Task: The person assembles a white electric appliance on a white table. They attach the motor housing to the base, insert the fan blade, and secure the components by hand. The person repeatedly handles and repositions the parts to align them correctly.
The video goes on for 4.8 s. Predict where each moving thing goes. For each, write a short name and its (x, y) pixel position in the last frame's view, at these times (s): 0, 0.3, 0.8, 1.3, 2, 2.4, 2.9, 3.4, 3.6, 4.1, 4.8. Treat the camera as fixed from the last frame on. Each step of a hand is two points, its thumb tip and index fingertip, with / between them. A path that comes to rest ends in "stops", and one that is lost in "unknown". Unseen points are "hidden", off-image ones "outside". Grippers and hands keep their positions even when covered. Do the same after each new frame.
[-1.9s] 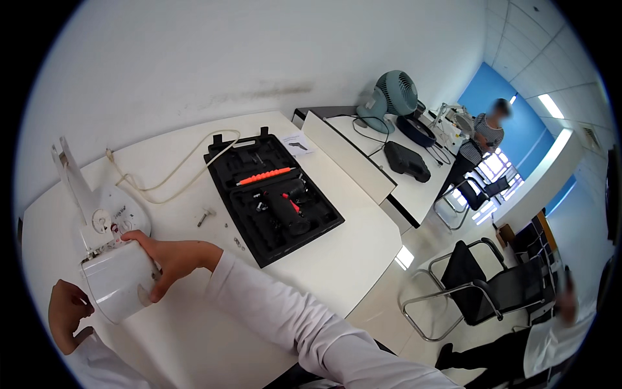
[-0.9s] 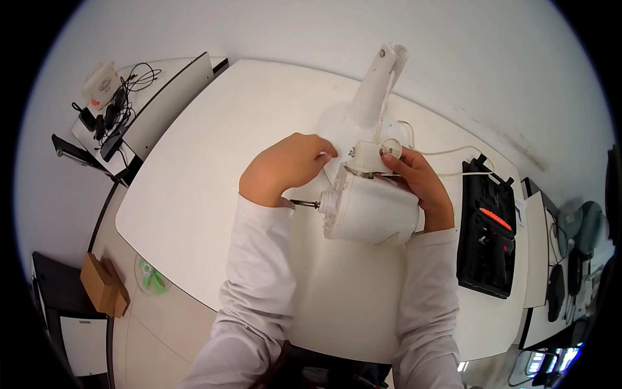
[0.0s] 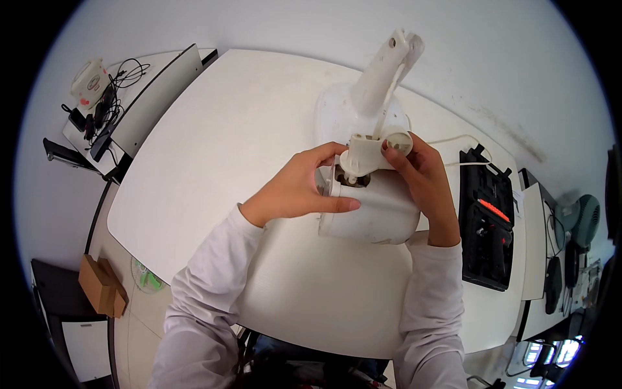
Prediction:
white fan motor housing: (369, 204) (381, 210) (382, 212) (389, 218) (401, 227) (400, 221) (401, 221) (402, 220) (402, 221) (401, 219) (399, 223)
white fan base with upright post: (362, 113) (346, 129) (353, 136) stops
left hand: (357, 206)/(355, 156) (369, 218)/(362, 160) (368, 215)/(364, 162) (380, 226)/(365, 169) (378, 252)/(381, 187) (376, 244)/(375, 175) (378, 245)/(380, 166) (377, 245)/(379, 175) (377, 246)/(387, 169) (374, 233)/(384, 172) (372, 224)/(380, 184)
right hand: (387, 147)/(379, 146) (400, 152)/(391, 146) (397, 143)/(390, 142) (410, 185)/(409, 123) (412, 226)/(395, 187) (398, 210)/(399, 167) (391, 207)/(396, 167) (399, 204)/(405, 165) (400, 209)/(404, 171) (399, 204)/(403, 168) (406, 200)/(401, 166)

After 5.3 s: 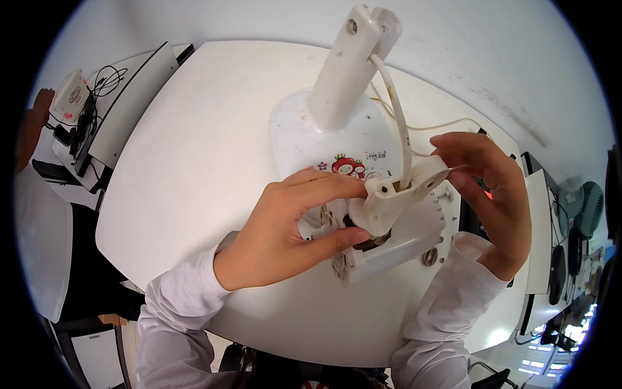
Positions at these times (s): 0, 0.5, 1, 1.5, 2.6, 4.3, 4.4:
white fan motor housing: (392, 239) (391, 234) (396, 234) (395, 230) (413, 216) (411, 189) (411, 192)
left hand: (356, 239)/(369, 191) (351, 228)/(360, 185) (352, 225)/(359, 180) (357, 234)/(353, 138) (380, 280)/(372, 148) (378, 273)/(371, 166) (378, 275)/(373, 169)
right hand: (449, 177)/(436, 138) (430, 159)/(420, 143) (430, 140)/(413, 132) (439, 115)/(419, 111) (428, 118)/(398, 84) (453, 132)/(419, 95) (453, 132)/(419, 96)

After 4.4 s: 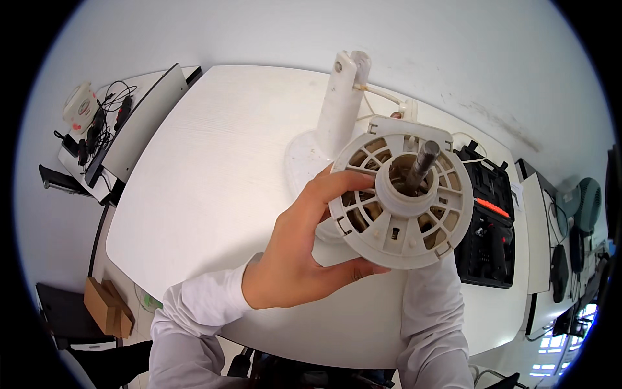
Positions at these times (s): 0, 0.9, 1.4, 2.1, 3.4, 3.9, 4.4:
white fan motor housing: (403, 196) (408, 206) (407, 222) (416, 240) (420, 251) (416, 243) (408, 234)
left hand: (379, 268)/(370, 177) (374, 276)/(377, 196) (380, 286)/(385, 222) (378, 289)/(381, 252) (382, 285)/(385, 260) (384, 286)/(385, 251) (376, 286)/(375, 246)
right hand: (437, 145)/(408, 116) (438, 142)/(408, 117) (432, 130)/(402, 110) (456, 143)/(418, 116) (463, 153)/(420, 135) (457, 149)/(407, 131) (439, 141)/(405, 128)

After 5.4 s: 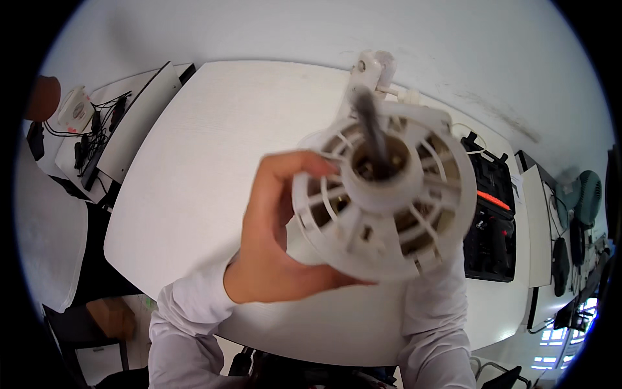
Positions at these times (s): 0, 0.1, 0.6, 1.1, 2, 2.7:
white fan motor housing: (386, 190) (374, 181) (342, 146) (339, 145) (316, 160) (324, 164)
left hand: (366, 270)/(328, 166) (346, 250)/(305, 140) (226, 115)/(309, 119) (222, 124)/(302, 119) (236, 149)/(294, 136) (216, 157)/(297, 150)
right hand: (430, 112)/(396, 106) (435, 118)/(399, 107) (461, 125)/(412, 99) (432, 245)/(471, 89) (302, 235)/(409, 95) (294, 226)/(387, 111)

